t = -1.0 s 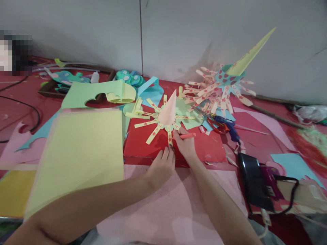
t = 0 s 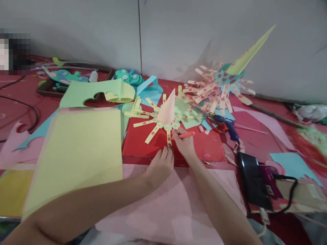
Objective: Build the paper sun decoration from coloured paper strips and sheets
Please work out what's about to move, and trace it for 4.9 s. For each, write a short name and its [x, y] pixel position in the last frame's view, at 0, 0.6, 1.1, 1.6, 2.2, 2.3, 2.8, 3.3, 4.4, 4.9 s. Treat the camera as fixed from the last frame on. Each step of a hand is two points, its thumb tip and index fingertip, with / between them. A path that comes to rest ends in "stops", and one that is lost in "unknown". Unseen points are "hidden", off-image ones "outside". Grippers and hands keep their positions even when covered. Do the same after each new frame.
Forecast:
yellow paper sun with pink cone: [166, 117] [166, 116] [166, 117] [165, 118] [166, 116] [166, 115] [167, 117] [177, 127] [155, 138] [160, 138]
red marker pen: [185, 135] [189, 133] [197, 132] [205, 132] hidden hidden hidden hidden hidden hidden
left hand: [168, 158]/[172, 150] [168, 156]/[171, 149] [172, 145]/[172, 144] [170, 144]/[170, 143] [165, 129]/[165, 122] [167, 117]/[163, 105] [171, 94]/[174, 93] [172, 122]/[171, 124] [156, 151]/[160, 148] [157, 151]/[165, 144]

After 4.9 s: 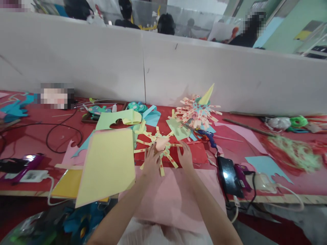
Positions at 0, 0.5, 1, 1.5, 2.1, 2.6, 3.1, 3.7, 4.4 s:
yellow paper sun with pink cone: [160, 146] [161, 145] [159, 139] [156, 119] stops
light green paper sheet with cut-outs: [112, 118] [112, 118] [112, 118] [112, 118] [112, 118] [125, 120] [147, 137] [167, 129] [171, 130]
left hand: [158, 156]/[164, 151] [158, 157]/[163, 151] [157, 156]/[162, 150] [157, 156]/[160, 148] [131, 124]/[131, 121] [137, 124]/[141, 122] [164, 143]/[167, 146] [167, 149]/[171, 150] [155, 134]/[152, 128]
right hand: [179, 146]/[179, 141] [168, 139]/[168, 137] [166, 134]/[166, 129] [166, 120]/[171, 116] [171, 140]/[171, 140] [172, 141]/[171, 142] [174, 138]/[168, 137] [180, 137]/[180, 139] [181, 138]/[183, 138]

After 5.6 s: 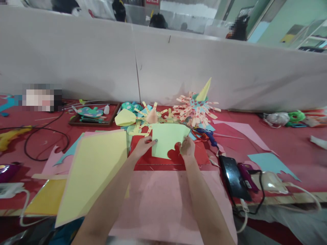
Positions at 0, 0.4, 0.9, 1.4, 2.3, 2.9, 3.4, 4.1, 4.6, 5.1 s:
light green paper sheet with cut-outs: [168, 137] [168, 138] [166, 129] [160, 130] [160, 128] [164, 134] [165, 140] [163, 138] [160, 135] [159, 136]
left hand: [157, 141]/[154, 144] [158, 141]/[159, 143] [151, 135]/[150, 139] [151, 134]/[150, 133] [151, 136]/[150, 137] [154, 140]/[153, 136] [151, 139]/[153, 137] [156, 143]/[155, 142] [154, 142]/[154, 140] [154, 142]/[153, 140]
right hand: [185, 137]/[186, 137] [183, 136]/[185, 137] [187, 136]/[184, 134] [174, 135]/[169, 136] [171, 138]/[169, 135] [177, 143]/[177, 144] [177, 142]/[174, 140] [175, 141]/[175, 139] [178, 140]/[176, 136] [175, 142]/[173, 137]

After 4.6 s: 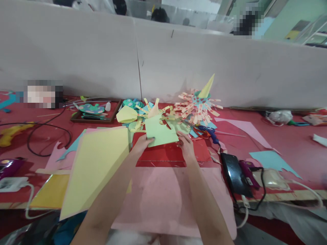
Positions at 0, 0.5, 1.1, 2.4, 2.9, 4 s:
left hand: [156, 139]/[155, 136] [155, 138]/[154, 136] [156, 137]/[155, 136] [162, 147]/[165, 141] [162, 136]/[164, 133] [164, 137]/[161, 134]
right hand: [180, 137]/[177, 133] [177, 139]/[174, 134] [174, 137]/[176, 138] [181, 133]/[184, 136] [182, 133]/[185, 137] [173, 135]/[175, 139]

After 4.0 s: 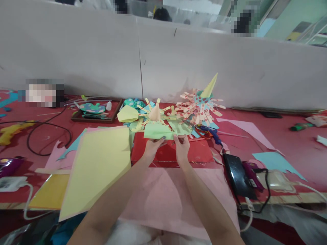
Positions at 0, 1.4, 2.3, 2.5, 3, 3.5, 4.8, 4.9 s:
light green paper sheet with cut-outs: [158, 131] [157, 128] [156, 131] [157, 128] [155, 132] [157, 132] [158, 157] [155, 158]
right hand: [175, 135]/[177, 138] [172, 135]/[171, 138] [172, 135]/[173, 140] [173, 135]/[173, 141] [171, 136]/[172, 142] [173, 136]/[172, 141] [171, 138]/[167, 134] [169, 139]/[166, 134]

